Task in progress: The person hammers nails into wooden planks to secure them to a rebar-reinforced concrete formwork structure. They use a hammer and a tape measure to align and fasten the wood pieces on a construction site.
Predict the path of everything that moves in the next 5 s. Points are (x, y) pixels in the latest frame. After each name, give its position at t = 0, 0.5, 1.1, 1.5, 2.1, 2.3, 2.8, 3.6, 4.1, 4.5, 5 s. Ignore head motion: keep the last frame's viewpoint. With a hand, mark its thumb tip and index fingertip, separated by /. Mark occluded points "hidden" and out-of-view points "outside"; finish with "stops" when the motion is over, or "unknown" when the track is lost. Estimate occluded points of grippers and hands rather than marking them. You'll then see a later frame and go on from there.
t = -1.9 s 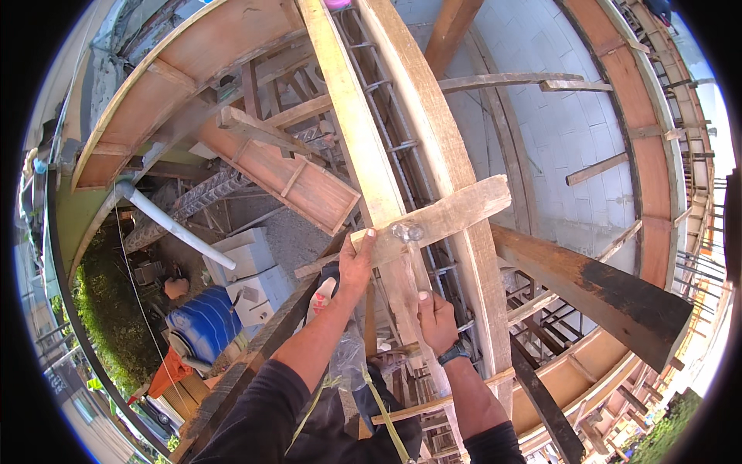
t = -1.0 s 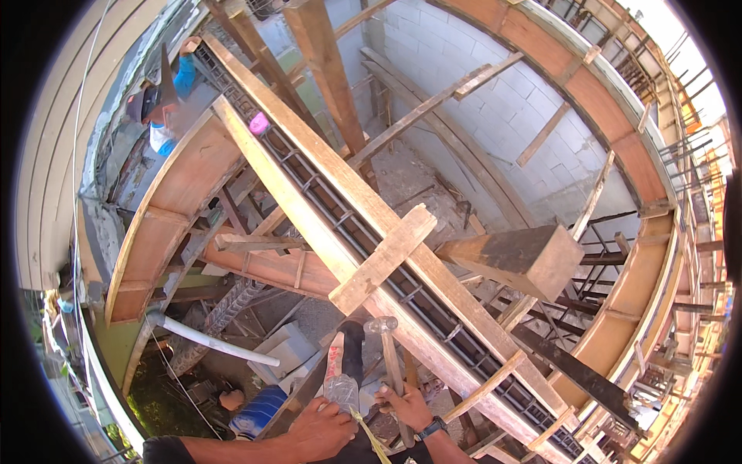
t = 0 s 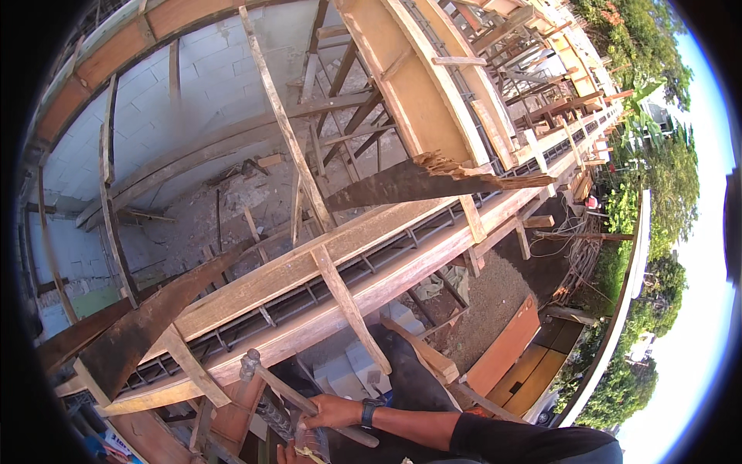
wooden-handled hammer: (290, 396) (307, 394) (308, 378) (279, 380) (220, 374) (221, 362) (249, 357) (218, 372) (214, 381) (219, 379) (220, 365)
metal nail: hidden hidden hidden (251, 456) (248, 428) (254, 407) (217, 377) (214, 377) hidden hidden hidden
left hand: (310, 463)/(301, 452) (308, 453)/(301, 452) outside/(323, 460) (239, 462)/(241, 457) (248, 433)/(246, 427) (249, 411)/(248, 405) (217, 380)/(216, 378) (217, 378)/(216, 379) (217, 378)/(214, 380) (217, 377)/(213, 380) (212, 396)/(221, 390)
right hand: (303, 425)/(303, 418) (319, 425)/(320, 420) (321, 418)/(319, 411) (310, 419)/(308, 409) (256, 425)/(262, 422) (258, 408)/(263, 404) (279, 386)/(285, 377) (237, 386)/(249, 372) (235, 398)/(240, 382) (236, 396)/(241, 379) (243, 381)/(253, 368)

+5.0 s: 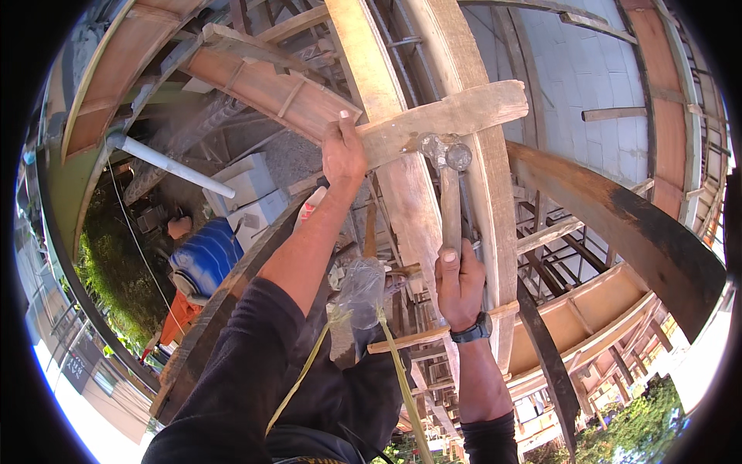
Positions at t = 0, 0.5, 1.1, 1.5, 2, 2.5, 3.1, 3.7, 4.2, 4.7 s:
wooden-handled hammer: (450, 197) (473, 202) (434, 193) (441, 186) (510, 221) (434, 195) (480, 211) (457, 192) (500, 231) (447, 184)
right hand: (443, 252)/(444, 253) (448, 264)/(453, 253) (435, 240)/(446, 236) (440, 239)/(447, 242) (461, 263)/(453, 256) (438, 241)/(439, 232) (452, 241)/(448, 250) (450, 240)/(445, 246) (460, 247)/(451, 250) (450, 227)/(447, 243)

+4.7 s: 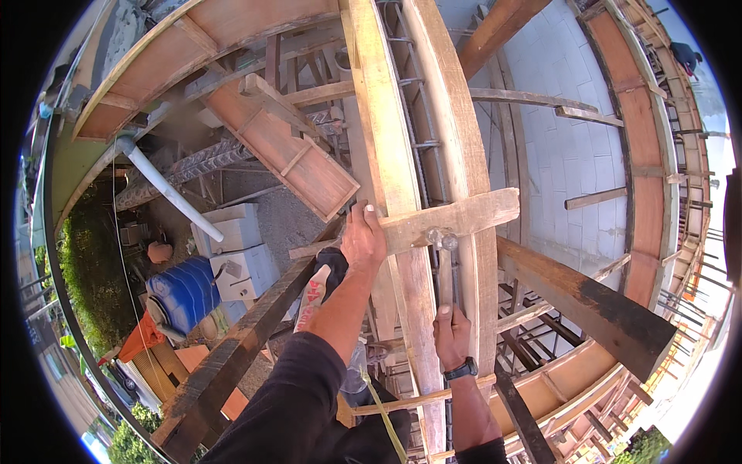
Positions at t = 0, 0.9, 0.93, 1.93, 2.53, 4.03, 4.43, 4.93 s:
wooden-handled hammer: (444, 273) (421, 290) (423, 295) (509, 196) (654, 323) (655, 293) (643, 291) (635, 295)
left hand: (369, 208)/(364, 202) (367, 206)/(361, 202) (366, 206)/(361, 201) (372, 209)/(368, 216) (330, 258)/(312, 236) (226, 372)/(218, 354) (228, 368)/(220, 351) (233, 350)/(225, 337)
right hand: (444, 309)/(438, 322) (424, 317)/(419, 327) (423, 316)/(417, 326) (504, 229)/(512, 233) (602, 419)/(622, 386) (634, 340)/(643, 337) (628, 337)/(634, 333) (615, 343)/(629, 336)

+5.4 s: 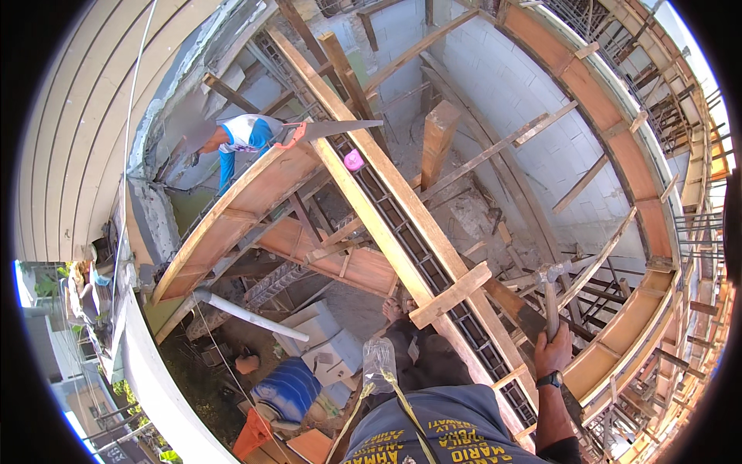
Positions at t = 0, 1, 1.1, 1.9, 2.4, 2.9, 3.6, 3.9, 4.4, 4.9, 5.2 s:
wooden-handled hammer: (551, 302) (567, 314) (565, 314) (556, 316) (557, 303) (560, 297) (564, 299) (565, 308) (489, 374) (480, 353) (471, 363)
left hand: (360, 388)/(354, 386) (327, 284)/(327, 280) (317, 272)/(318, 267) (347, 234)/(357, 237) (382, 288)/(390, 287) (360, 324)/(364, 318) (353, 314)/(354, 306) (348, 316)/(350, 311) (313, 301)/(317, 297) (280, 307)/(281, 304) (265, 317)/(268, 313)
right hand: (546, 333)/(559, 322) (550, 331)/(558, 339) (552, 328)/(556, 339) (543, 332)/(551, 340) (542, 320)/(552, 330) (543, 310)/(553, 319) (549, 315)/(556, 326) (550, 316)/(555, 331) (473, 373)/(469, 383) (466, 355)/(472, 362) (470, 357)/(479, 369)

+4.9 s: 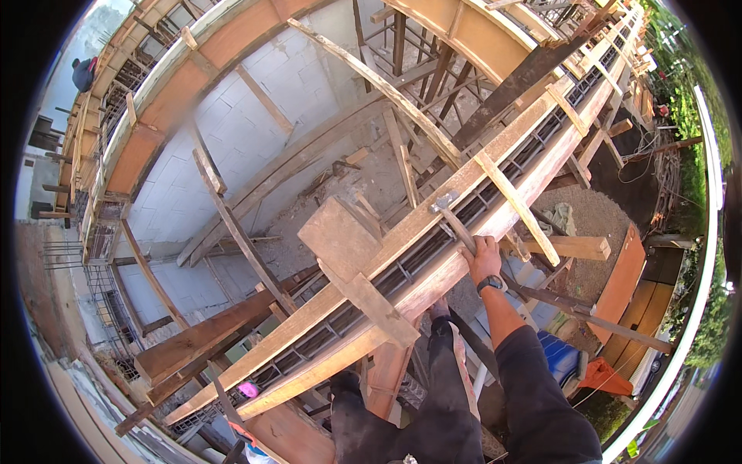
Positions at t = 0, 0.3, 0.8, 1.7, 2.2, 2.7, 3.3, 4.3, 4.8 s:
wooden-handled hammer: (459, 229) (473, 242) (460, 239) stops
pink and teal tape measure: (248, 390) (248, 390) (248, 390) (252, 388) (252, 390) (258, 402) (313, 382) (409, 390) (409, 379)
left hand: outside outside outside outside outside outside (301, 382)/(305, 375) (347, 309)/(356, 313) (357, 313)/(358, 311)
right hand: (462, 250)/(474, 236) (464, 244)/(482, 226) (278, 390)/(277, 381) (261, 390)/(258, 378) (261, 392)/(257, 379) (262, 396)/(262, 391) (317, 370)/(312, 368) (423, 390)/(421, 380) (423, 377)/(420, 369)

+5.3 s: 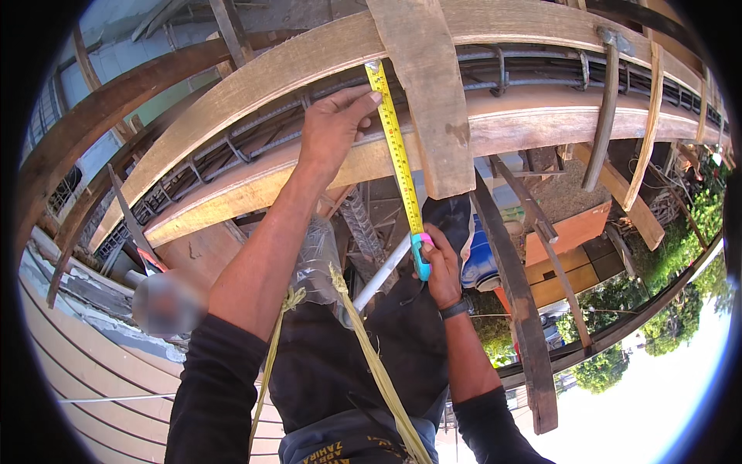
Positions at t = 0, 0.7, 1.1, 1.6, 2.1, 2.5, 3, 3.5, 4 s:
left hand: (379, 96)/(376, 95) (337, 115)/(333, 110) (350, 140)/(342, 130) (345, 140)/(338, 132) (332, 100)/(299, 53) (322, 82)/(307, 17) (319, 81)/(307, 22) (318, 77)/(306, 21) (321, 75)/(301, 19)

